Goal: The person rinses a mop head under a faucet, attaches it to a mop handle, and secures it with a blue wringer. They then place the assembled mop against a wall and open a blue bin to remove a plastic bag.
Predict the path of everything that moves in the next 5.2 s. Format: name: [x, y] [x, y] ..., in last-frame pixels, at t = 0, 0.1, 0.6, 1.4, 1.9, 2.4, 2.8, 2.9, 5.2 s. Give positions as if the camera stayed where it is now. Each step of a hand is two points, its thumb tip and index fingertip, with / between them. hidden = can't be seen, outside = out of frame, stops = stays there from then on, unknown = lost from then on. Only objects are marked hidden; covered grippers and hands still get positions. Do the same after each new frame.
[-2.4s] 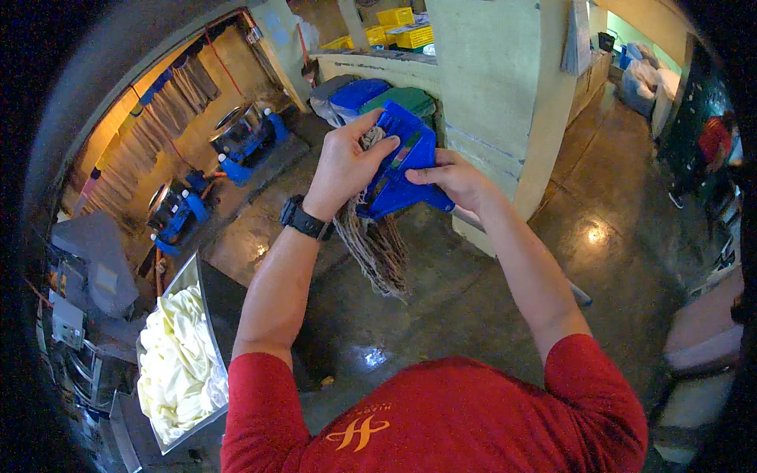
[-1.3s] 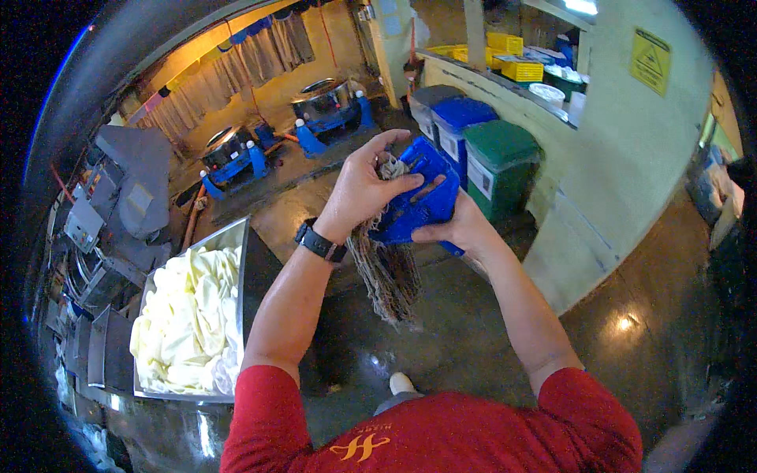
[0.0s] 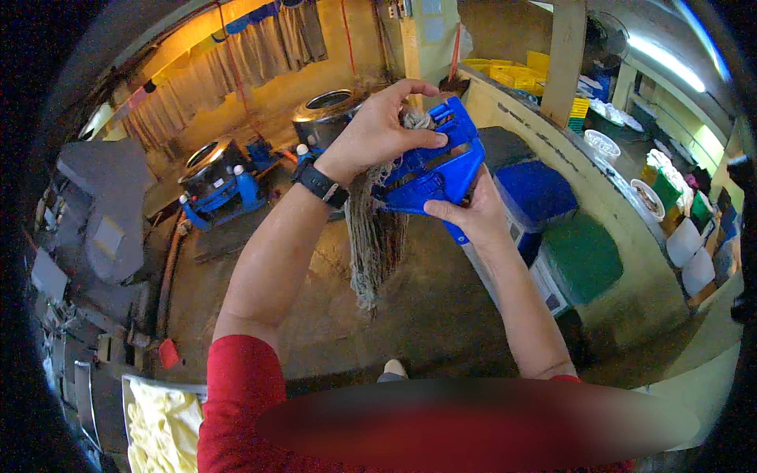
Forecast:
string mop with blue head clamp: [438, 171] [433, 152] [400, 104] [398, 74] [415, 52] [425, 38] [445, 28] [441, 25] [455, 72]
left hand: [442, 143]/[438, 97] [430, 113]/[427, 76] [389, 60]/[388, 45] [376, 66]/[378, 65] [388, 36]/[398, 39] [407, 18]/[411, 19] [425, 25]/[425, 24] [428, 27]/[429, 27] [463, 46]/[465, 45]
right hand: [434, 189]/[453, 150] [424, 156]/[443, 124] [437, 189]/[453, 191] [423, 125]/[430, 131] [424, 87]/[426, 93] [424, 60]/[424, 65] [430, 35]/[431, 40] [433, 31]/[434, 36] unknown

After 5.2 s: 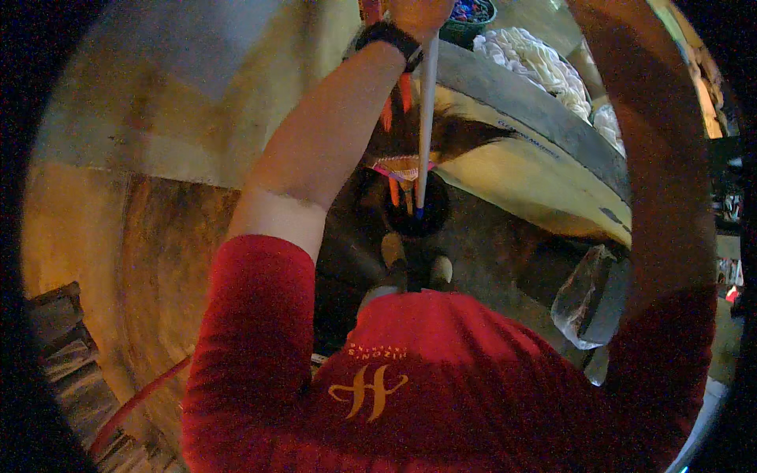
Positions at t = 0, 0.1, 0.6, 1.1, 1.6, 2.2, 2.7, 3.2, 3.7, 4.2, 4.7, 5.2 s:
string mop with blue head clamp: [427, 106] [425, 108] outside outside [352, 42] [439, 158] [523, 189] [600, 228] [655, 264] stops
grey trash bin lid: [608, 302] [608, 302] [608, 302] [608, 302] [608, 302] [608, 302] [644, 308] [655, 242] [650, 229] [645, 228] [650, 236] [646, 247]
clear plastic bin liner: [577, 302] [577, 302] [577, 302] [577, 302] [577, 302] [577, 302] [577, 302] [604, 295] [620, 307] [632, 314] [628, 307] [641, 318]
left hand: outside outside [426, 105]/[407, 109] [412, 91]/[396, 90] [394, 97]/[367, 101] [447, 184]/[437, 176] [621, 314]/[646, 307] [666, 238]/[666, 224] [667, 240]/[662, 218] [648, 243]/[652, 218] [665, 247]/[655, 226] [660, 265]/[653, 252]

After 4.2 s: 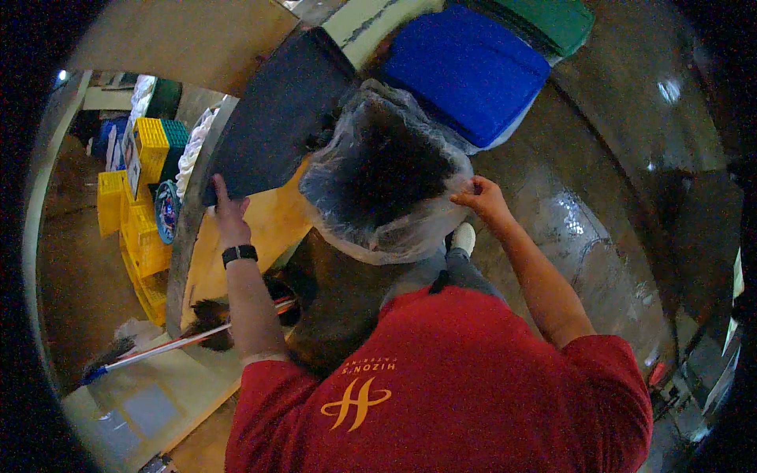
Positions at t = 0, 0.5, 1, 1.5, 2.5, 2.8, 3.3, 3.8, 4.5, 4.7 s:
grey trash bin lid: [282, 116] [283, 116] [287, 133] [287, 129] [266, 141] stops
blue trash bin lid: [467, 73] [467, 73] [466, 74] [476, 39] [460, 82] [474, 66] outside outside outside outside
clear plastic bin liner: [386, 177] [385, 173] [396, 160] stops
translucent white plastic bag: [503, 136] [503, 136] [503, 136] [503, 136] [521, 119] [531, 99] [509, 12] [465, 72] [454, 69] [453, 54]
left hand: [236, 191]/[215, 180] [221, 179]/[218, 179] [230, 208]/[224, 214] [231, 208]/[224, 216] [424, 75]/[404, 105] [503, 106]/[472, 61] outside [360, 12]/[335, 7] [351, 12]/[335, 17] [351, 4]/[328, 11]
right hand: [453, 198]/[460, 186] [453, 201]/[464, 186] [515, 100]/[523, 105] [527, 26]/[523, 35] [516, 82]/[511, 70] [521, 61]/[518, 61] outside [484, 48]/[448, 21] [463, 31]/[456, 25] [461, 20]/[455, 19]

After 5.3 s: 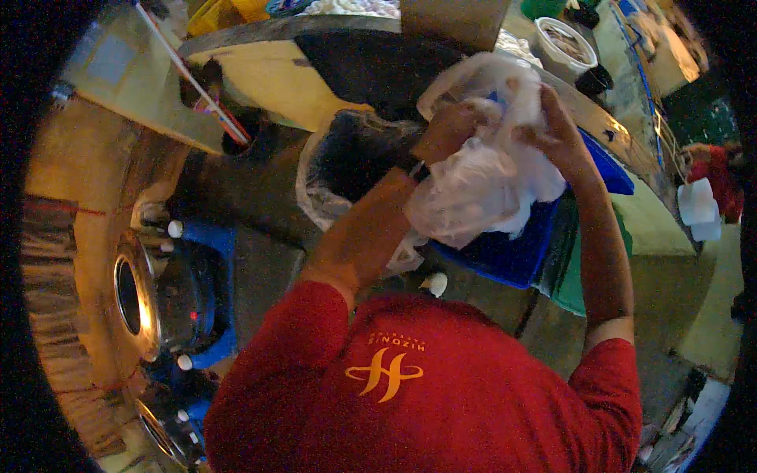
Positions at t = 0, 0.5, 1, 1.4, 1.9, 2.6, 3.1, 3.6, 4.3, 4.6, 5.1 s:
grey trash bin lid: [376, 69] [376, 69] [376, 69] [376, 69] [376, 69] [376, 69] [348, 144] [370, 94] [365, 176] [367, 148] [345, 89]
translucent white plastic bag: [485, 160] [480, 125] [334, 141] [377, 214] [371, 204] [386, 199] [390, 213] stops
beige plastic frame: hidden hidden hidden [654, 157] [654, 157] [644, 158] [645, 182] [480, 203] hidden hidden hidden
small dark blue clip: [604, 126] [604, 126] [604, 126] [604, 126] [604, 126] [604, 126] [604, 126] [604, 126] [604, 126] [594, 127] [495, 68]
left hand: [487, 127]/[494, 121] [365, 5]/outside [287, 164]/[286, 151] [347, 220]/[339, 195] [357, 233]/[350, 216] [347, 252]/[322, 231] [318, 173]/[307, 160] [339, 74]/[337, 70] [324, 224]/[326, 218] [299, 185]/[305, 185] [324, 85]/[324, 86]
right hand: [515, 120]/[523, 87] outside [342, 136]/[336, 119] [357, 212]/[349, 195] [579, 167]/[583, 152] [645, 180]/[645, 171] [642, 203]/[645, 197] [474, 210]/[470, 192] [590, 167]/[591, 152] [591, 131]/[589, 119] [493, 74]/[495, 61]

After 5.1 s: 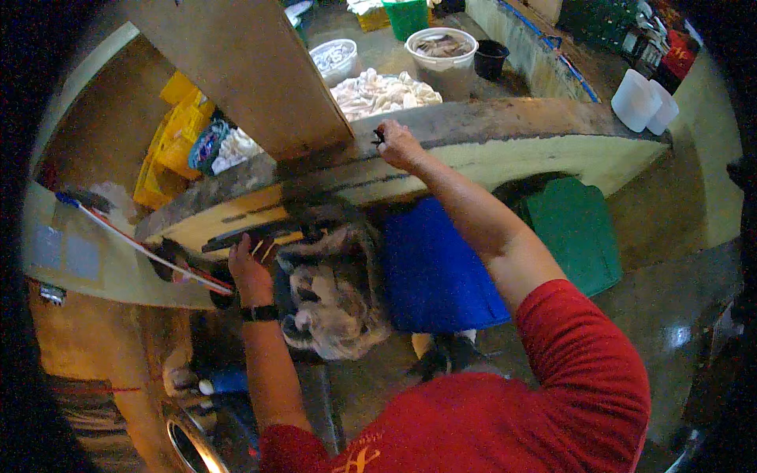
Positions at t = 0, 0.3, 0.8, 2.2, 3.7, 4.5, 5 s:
grey trash bin lid: [260, 234] [290, 209] [276, 225] [333, 287] stops
green trash bin lid: [572, 234] [572, 234] [572, 234] [583, 240] [592, 153] stops
translucent plastic bag: hidden hidden hidden hidden [573, 243] [566, 228] [577, 268]
small dark blue clip: [378, 137] [347, 198] [534, 208] hidden hidden hidden hidden
left hand: [244, 238]/[247, 236] [236, 202]/[245, 201] [273, 219]/[262, 206] [552, 282]/[530, 289] [536, 284]/[537, 286] [517, 216]/[505, 205] [592, 271]/[592, 264]
right hand: [384, 141]/[380, 127] [349, 209]/[345, 189] [527, 215]/[529, 195] [617, 249]/[614, 247] [586, 206]/[586, 203] [594, 232]/[586, 230] [573, 284]/[566, 275]

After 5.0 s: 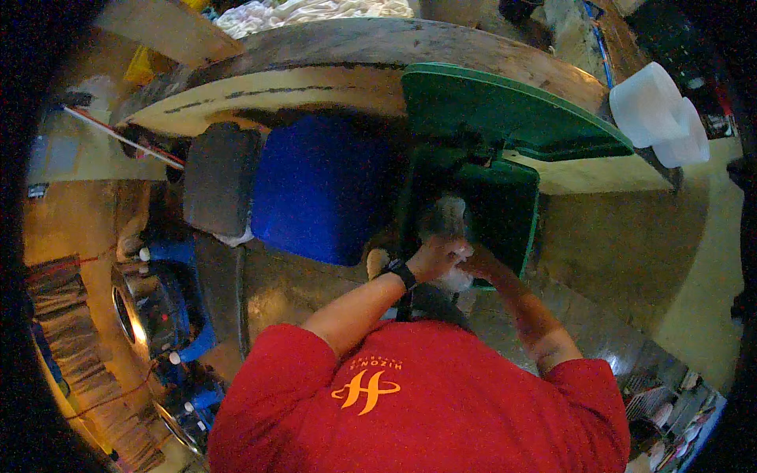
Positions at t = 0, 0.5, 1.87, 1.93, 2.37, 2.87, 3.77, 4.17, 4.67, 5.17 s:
grey trash bin lid: [221, 179] [221, 179] [171, 122] [167, 122] [145, 142] [149, 152] [149, 152] [145, 189] [120, 171] [120, 171]
clear plastic bin liner: [234, 238] [234, 238] [234, 238] [234, 238] [234, 238] [228, 217] [192, 213] [207, 217] [183, 198] [174, 205]
translucent plastic bag: [447, 242] [478, 230] [100, 217] [93, 218] [93, 206] [188, 179] [150, 190] [150, 190] [147, 185] [118, 209]
left hand: [461, 256]/[467, 249] [334, 217]/[328, 210] [142, 124]/[154, 106] [141, 116]/[156, 98] [125, 138]/[140, 129] [189, 197]/[183, 188] [135, 219]/[137, 222] [137, 202]/[138, 205] [138, 194]/[140, 191] [123, 180]/[128, 182]
right hand: [454, 258]/[452, 244] [518, 239]/[512, 228] unknown

